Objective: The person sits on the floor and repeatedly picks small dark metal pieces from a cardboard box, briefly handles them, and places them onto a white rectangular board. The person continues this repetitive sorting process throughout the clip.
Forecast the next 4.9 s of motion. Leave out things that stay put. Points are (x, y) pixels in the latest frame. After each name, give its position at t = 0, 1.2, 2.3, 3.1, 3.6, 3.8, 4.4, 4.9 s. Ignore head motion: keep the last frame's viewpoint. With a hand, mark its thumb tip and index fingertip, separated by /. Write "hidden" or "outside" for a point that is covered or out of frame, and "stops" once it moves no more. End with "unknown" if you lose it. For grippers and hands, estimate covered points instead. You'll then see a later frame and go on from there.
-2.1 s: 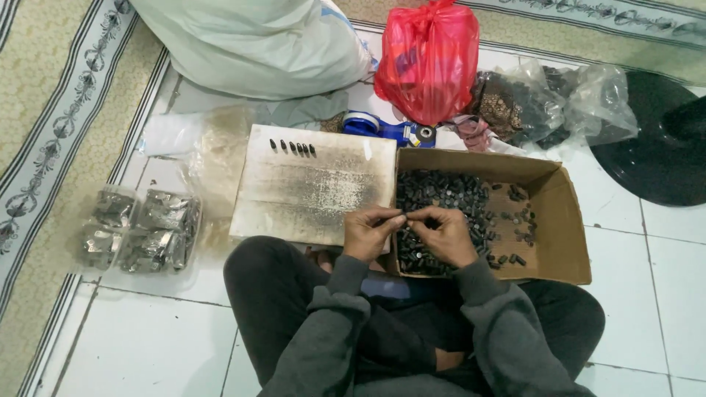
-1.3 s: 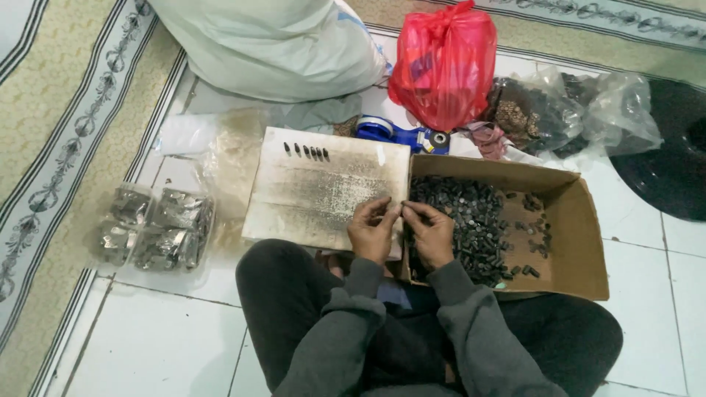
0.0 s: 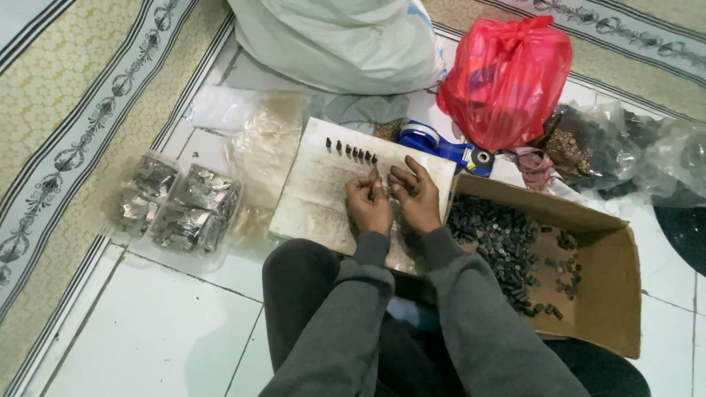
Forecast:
small dark metal piece: hidden hidden hidden hidden (487, 241) (470, 230) (444, 231) (443, 235)
left hand: (374, 184)/(369, 181) (453, 274)/(447, 280) (470, 269)/(466, 265) (477, 277)/(470, 271) (488, 249)/(478, 239) (470, 241)/(467, 230) (443, 240)/(444, 229) (445, 247)/(443, 234)
right hand: (396, 187)/(408, 156) (484, 255)/(485, 253) (480, 250)/(482, 246) (490, 250)/(491, 248) (501, 248)/(507, 244) (482, 241)/(489, 234) (450, 242)/(454, 235) (450, 251)/(451, 238)

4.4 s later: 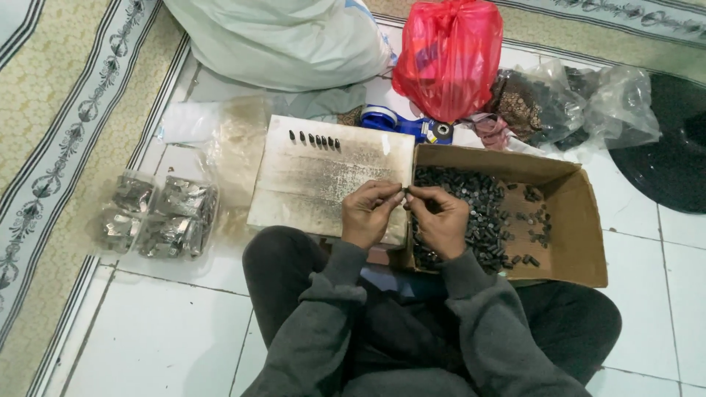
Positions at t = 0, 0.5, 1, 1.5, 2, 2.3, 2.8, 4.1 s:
small dark metal piece: (406, 191) (407, 195) (407, 195) (391, 179) (346, 145) (342, 140) (340, 142) (345, 145)
left hand: (400, 193)/(399, 183) (404, 200)/(401, 189) (405, 197)/(402, 187) (388, 181)/(374, 171) (348, 169)/(340, 165) (346, 161)/(339, 158) (345, 164)/(338, 158) (426, 240)/(425, 250)
right hand: (408, 195)/(410, 188) (411, 204)/(409, 192) (406, 202)/(407, 190) (395, 185)/(398, 177) (358, 158)/(369, 131) (354, 157)/(368, 127) (354, 161)/(364, 131) (453, 232)/(459, 225)

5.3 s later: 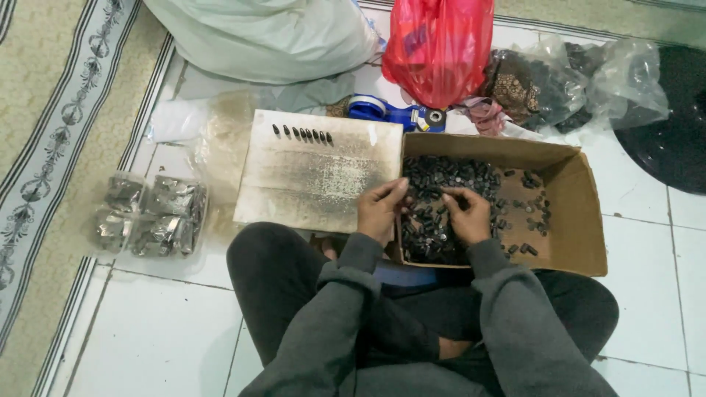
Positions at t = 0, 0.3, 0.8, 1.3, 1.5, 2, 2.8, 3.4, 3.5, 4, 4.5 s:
small dark metal piece: (405, 185) (392, 183) (398, 183) (399, 190) (399, 194) (399, 191) (355, 154) (339, 140) stops
left hand: (408, 183)/(406, 182) (387, 182)/(387, 177) (389, 187)/(387, 177) (396, 192)/(389, 182) (395, 196)/(390, 185) (395, 194)/(390, 184) (351, 162)/(335, 154) (337, 153)/(329, 150) (334, 151)/(328, 149) (334, 155)/(328, 153) (381, 174)/(381, 170)
right hand: (446, 196)/(446, 190) (419, 188)/(423, 179) (406, 185)/(410, 176) (401, 195)/(405, 187) (400, 200)/(401, 193) (402, 195)/(402, 184) (360, 152)/(360, 144) (344, 141)/(340, 126) (343, 140)/(338, 125) (341, 143)/(336, 125) (427, 155)/(427, 142)

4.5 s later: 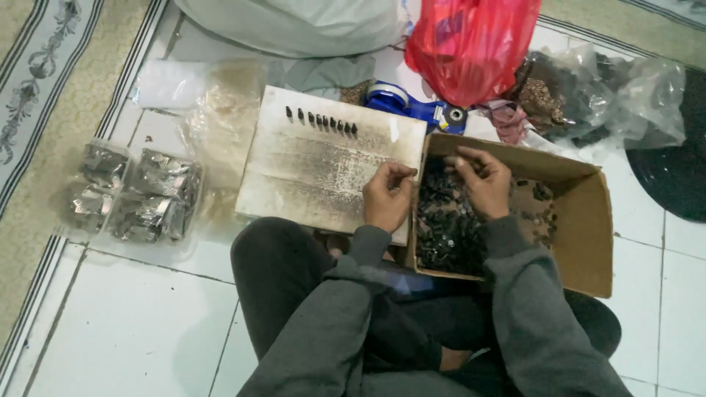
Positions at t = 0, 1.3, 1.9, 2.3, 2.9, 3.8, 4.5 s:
small dark metal piece: hidden hidden (470, 206) (451, 193) (450, 194) (441, 194) (395, 168)
left hand: (407, 180)/(408, 176) (430, 235)/(429, 243) (469, 215)/(462, 206) (446, 192)/(443, 183) (445, 196)/(435, 187) (433, 191)/(427, 182) (392, 177)/(385, 166)
right hand: (455, 162)/(456, 148) (458, 223)/(464, 217) (472, 206)/(477, 203) (477, 197)/(482, 190) (458, 195)/(461, 190) (450, 199)/(447, 187) (401, 171)/(403, 165)

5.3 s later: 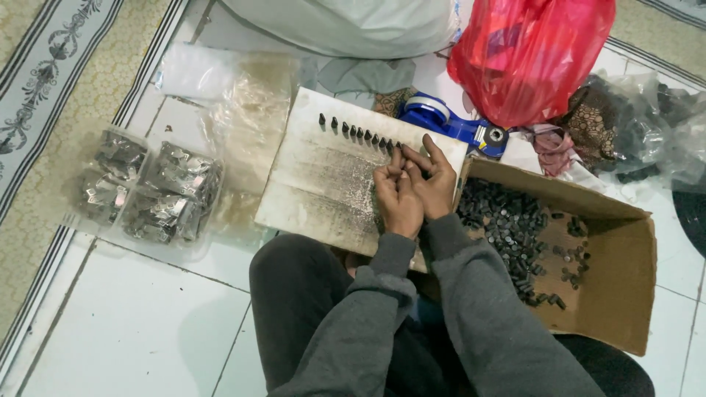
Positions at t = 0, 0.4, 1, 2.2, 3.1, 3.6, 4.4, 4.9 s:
small dark metal piece: hidden hidden hidden hidden (516, 255) (487, 259) (460, 252) (448, 246)
left hand: (400, 173)/(401, 171) (399, 179)/(395, 177) (474, 252)/(478, 246) (460, 278)/(451, 282) (514, 271)/(497, 262) (476, 259)/(475, 256) (449, 252)/(449, 240) (439, 245)/(432, 232)
right hand: (410, 165)/(426, 133) (407, 170)/(420, 138) (531, 244)/(537, 230) (489, 244)/(489, 228) (513, 245)/(518, 239) (494, 259)/(499, 251) (477, 265)/(485, 256) (461, 257)/(471, 252)

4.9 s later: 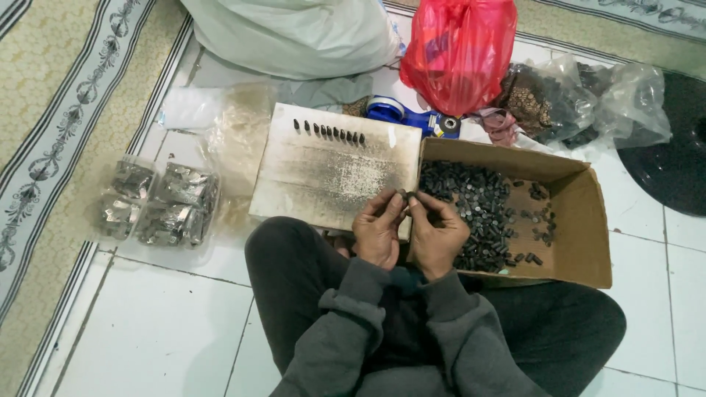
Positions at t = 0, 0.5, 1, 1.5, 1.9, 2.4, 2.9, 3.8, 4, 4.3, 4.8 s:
small dark metal piece: (405, 195) (407, 198) (411, 198) (412, 208) (404, 202) (406, 207) (399, 198) (369, 131) (367, 131) (368, 134) (372, 136)
left hand: (400, 199)/(393, 190) (405, 201)/(394, 193) (408, 200)/(397, 193) (410, 208)/(400, 200) (403, 202)/(392, 195) (404, 211)/(395, 205) (397, 200)/(384, 195) (387, 160)/(389, 155) (385, 160)/(388, 155) (383, 159)/(386, 156) (404, 177)/(402, 173)
right hand: (414, 198)/(421, 193) (412, 203)/(413, 197) (418, 201)/(419, 195) (413, 214)/(415, 207) (410, 206)/(413, 200) (416, 210)/(413, 204) (403, 205)/(403, 199) (382, 157)/(388, 128) (380, 157)/(386, 129) (380, 162)/(384, 130) (443, 161)/(446, 140)

